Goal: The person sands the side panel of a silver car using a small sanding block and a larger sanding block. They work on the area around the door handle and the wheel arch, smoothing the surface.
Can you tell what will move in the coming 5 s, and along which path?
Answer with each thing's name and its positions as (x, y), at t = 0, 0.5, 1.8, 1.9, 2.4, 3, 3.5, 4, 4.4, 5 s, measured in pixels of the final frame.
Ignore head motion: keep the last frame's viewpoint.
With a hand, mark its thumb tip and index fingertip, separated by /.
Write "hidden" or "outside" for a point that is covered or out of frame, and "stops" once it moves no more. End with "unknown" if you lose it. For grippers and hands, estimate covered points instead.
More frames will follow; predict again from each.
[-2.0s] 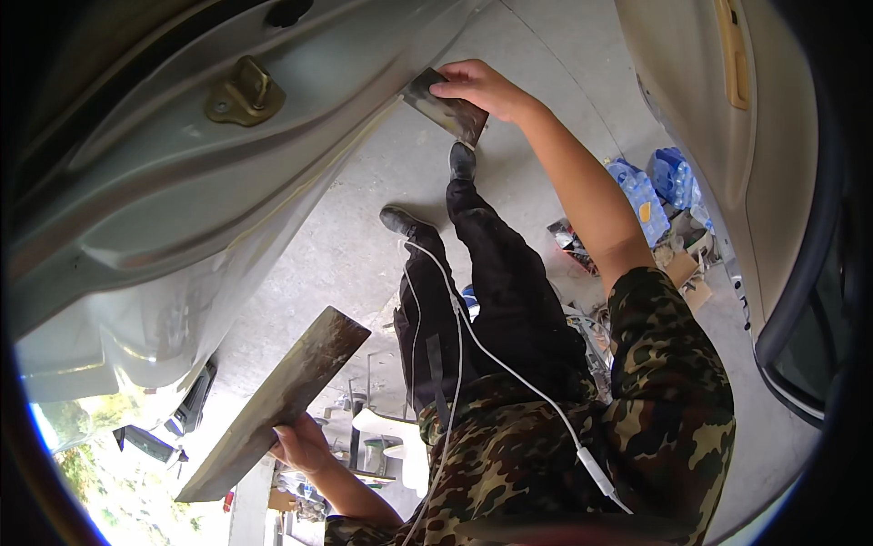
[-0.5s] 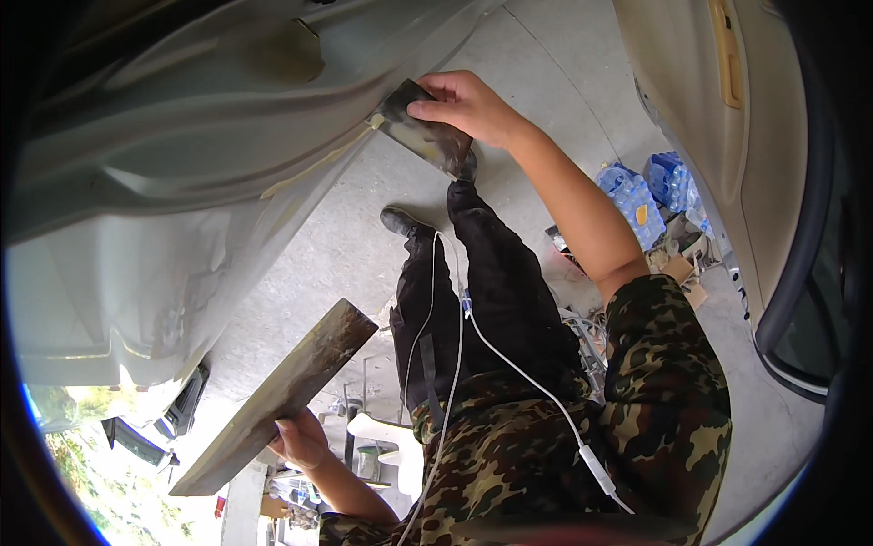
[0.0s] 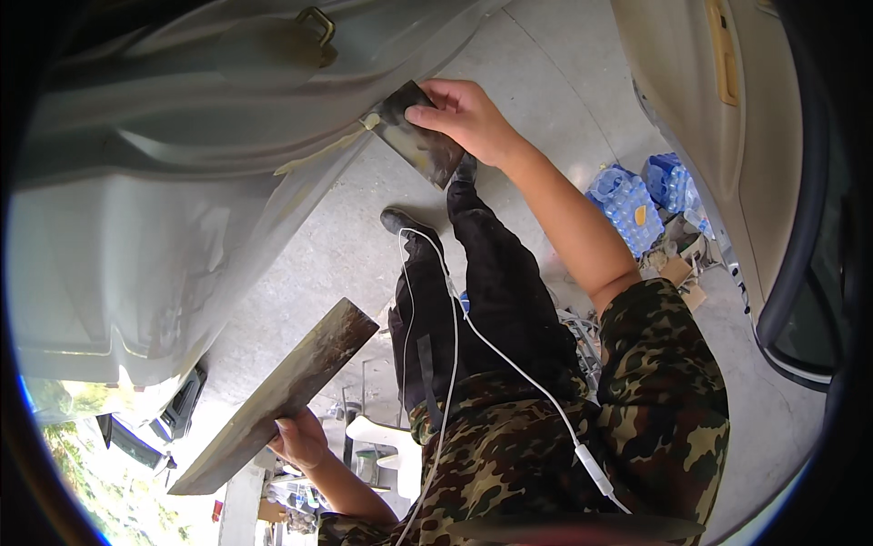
small metal putty spreader: (416, 134) (406, 158) (369, 525) (373, 519) (571, 209) (521, 49) (518, 60) (489, 47) (472, 52) (452, 63)
long rusty metal putty blade: (276, 399) (282, 404) (246, 410) (245, 416) (236, 441) (251, 385) (263, 359) (267, 352) stops
left hand: (284, 426)/(249, 399) (292, 432)/(258, 407) (258, 421)/(235, 400) (258, 425)/(239, 408) (245, 461)/(208, 440) (249, 422)/(215, 385) (261, 394)/(228, 355) (267, 387)/(236, 348) stops
right hand: (405, 114)/(399, 110) (399, 133)/(392, 127) (419, 518)/(361, 543) (437, 514)/(375, 543) (580, 210)/(565, 190) (522, 60)/(524, 44) (516, 67)/(514, 50) (501, 61)/(496, 46) (489, 68)/(479, 50) (473, 79)/(461, 62)

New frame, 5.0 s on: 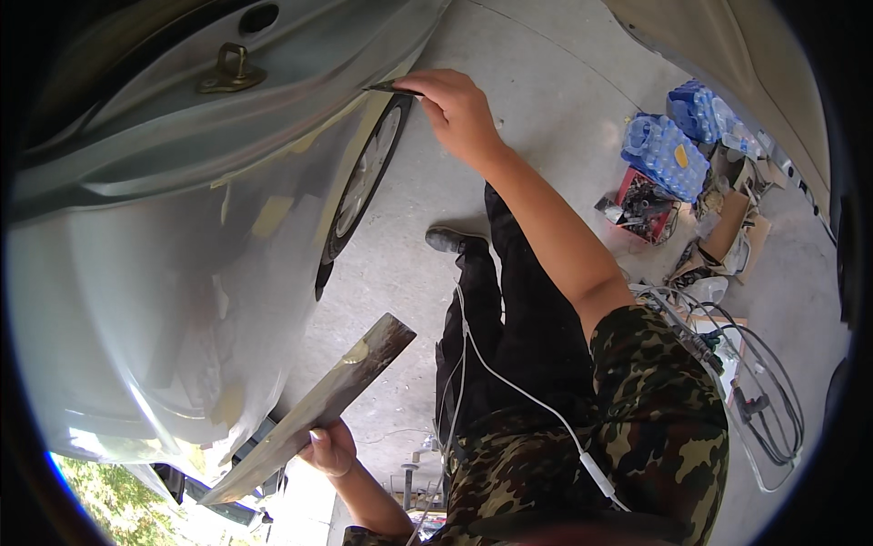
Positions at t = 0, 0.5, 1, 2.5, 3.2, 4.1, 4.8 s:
small metal putty spreader: (394, 90) (373, 108) (356, 121) (396, 91) (385, 101) (370, 131) (345, 145)
right hand: (422, 95)/(400, 84) (406, 111)/(379, 101) (387, 129)/(361, 116) (404, 83)/(405, 66) (389, 124)/(385, 100) (380, 144)/(371, 118) (355, 164)/(342, 138)

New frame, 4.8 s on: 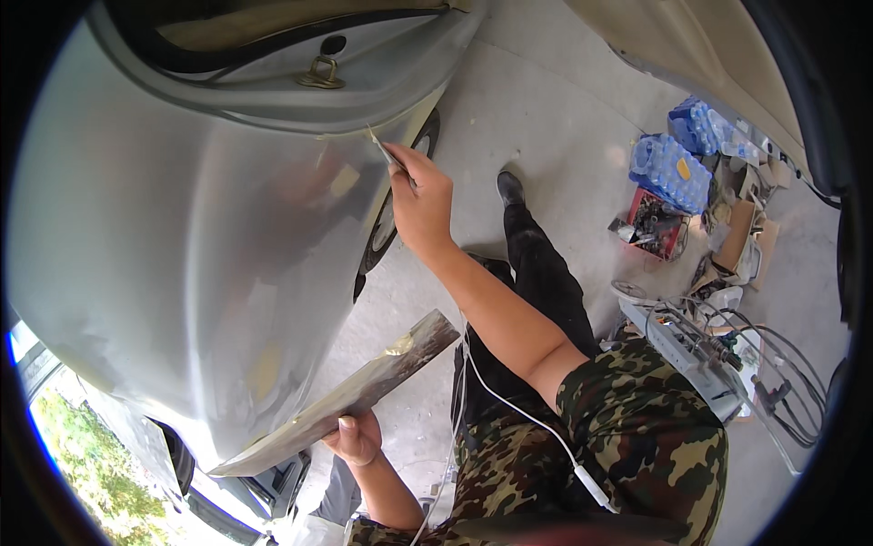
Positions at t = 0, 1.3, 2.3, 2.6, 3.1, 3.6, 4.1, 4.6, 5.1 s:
small metal putty spreader: (387, 153) (369, 519) (364, 98) (355, 133) (411, 433) (395, 385) (487, 270) (401, 157) outside
long rusty metal putty blade: (341, 397) (312, 435) (316, 454) (317, 452) (299, 422) (289, 421) (269, 428) (259, 457) (216, 495)
left hand: (347, 428)/(314, 396) (325, 458)/(293, 421) (330, 472)/(302, 448) (327, 471)/(301, 446) (316, 440)/(292, 405) (318, 418)/(294, 387) (293, 426)/(267, 395) (270, 490)/(238, 452) outside/(141, 504)
right hand: (395, 169)/(385, 148) (420, 525)/(333, 513) (387, 121)/(344, 102) (376, 159)/(335, 146) (476, 434)/(407, 432) (476, 392)/(386, 421) (509, 287)/(473, 250) (430, 193)/(411, 161) (428, 39)/outside

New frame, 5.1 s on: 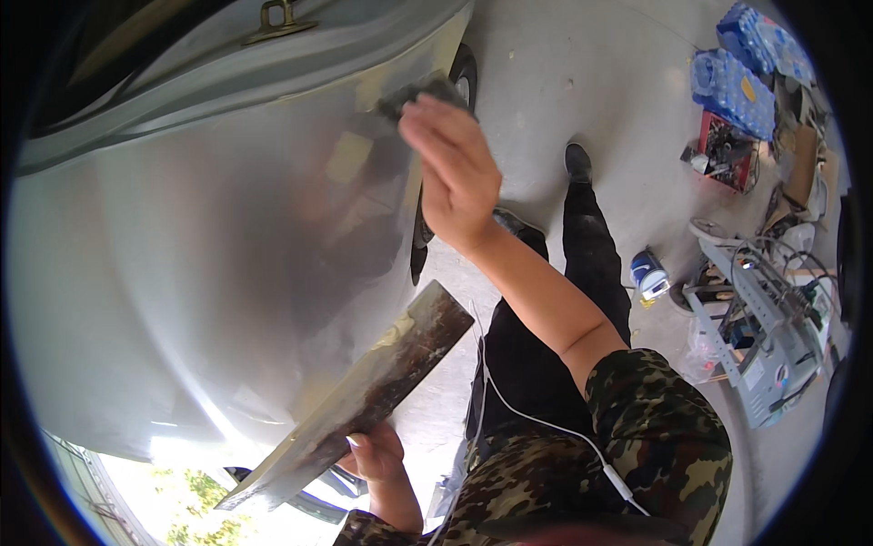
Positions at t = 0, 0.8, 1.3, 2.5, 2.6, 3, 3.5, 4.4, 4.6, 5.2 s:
small metal putty spreader: (420, 100) (432, 85) (423, 68) (390, 120) (401, 97) (390, 121) (386, 129) (367, 138) (369, 179) (441, 105)
long rusty metal putty blade: (357, 393) (366, 375) (366, 373) (359, 378) (358, 377) (353, 379) (341, 385) (332, 391) (328, 388) (309, 377)
left hand: (358, 449)/(318, 407) (365, 428)/(330, 390) (364, 426)/(327, 390) (354, 424)/(318, 388) (354, 425)/(317, 390) (349, 427)/(309, 393) (336, 437)/(292, 399) (328, 438)/(287, 404) (326, 431)/(290, 395) (324, 393)/(289, 364)
right hand: (411, 147)/(389, 130) (421, 127)/(399, 104) (415, 116)/(394, 91) (385, 160)/(359, 140) (392, 143)/(368, 120) (389, 158)/(360, 142) (388, 166)/(353, 153) (353, 179)/(325, 165) (359, 227)/(327, 221) (469, 146)/(436, 117)

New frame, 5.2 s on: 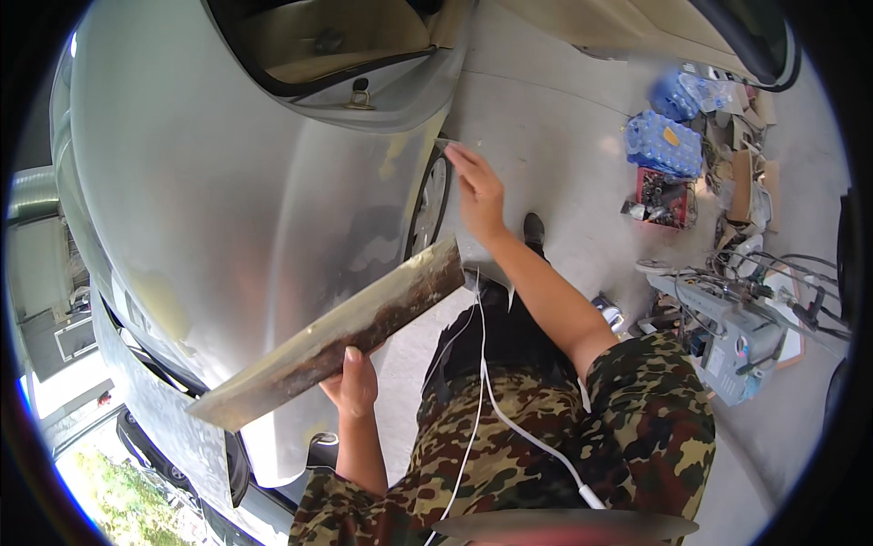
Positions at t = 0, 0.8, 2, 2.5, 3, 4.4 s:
small metal putty spreader: (447, 146) (408, 135) (481, 188) (544, 246) (418, 279) (386, 200)
long rusty metal putty blade: (334, 336) (343, 358) (352, 319) (330, 333) (322, 355) (305, 373)
left hand: (346, 351)/(317, 324) (354, 380)/(316, 353) (365, 339)/(339, 303) (354, 342)/(341, 307) (371, 320)/(357, 295) (328, 369)/(300, 350)
right hand: (459, 173)/(447, 150) (402, 166)/(393, 145) (509, 200)/(498, 166) (557, 244)/(524, 235) (459, 279)/(430, 264) (399, 214)/(392, 193)

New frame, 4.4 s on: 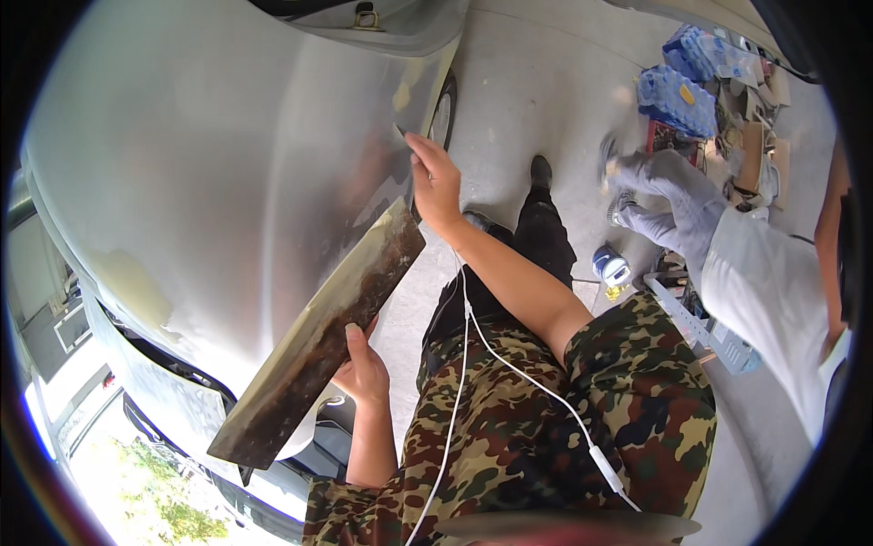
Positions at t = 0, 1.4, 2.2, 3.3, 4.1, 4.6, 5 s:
small metal putty spreader: (405, 135) (395, 100) (396, 119) (384, 135) (432, 133) (550, 236) (628, 172)
long rusty metal putty blade: (322, 334) (318, 332) (314, 325) (305, 325) (306, 304) (343, 235) (322, 195)
left hand: (349, 328)/(314, 309) (343, 334)/(305, 312) (339, 331)/(298, 306) (330, 332)/(296, 308) (331, 318)/(292, 283) (362, 262)/(350, 212) (336, 213)/(326, 176)
right hand: (420, 150)/(413, 127) (397, 123)/(383, 102) (401, 141)/(390, 118) (389, 156)/(378, 131) (439, 135)/(430, 109) (591, 248)/(552, 235) (636, 181)/(624, 158)

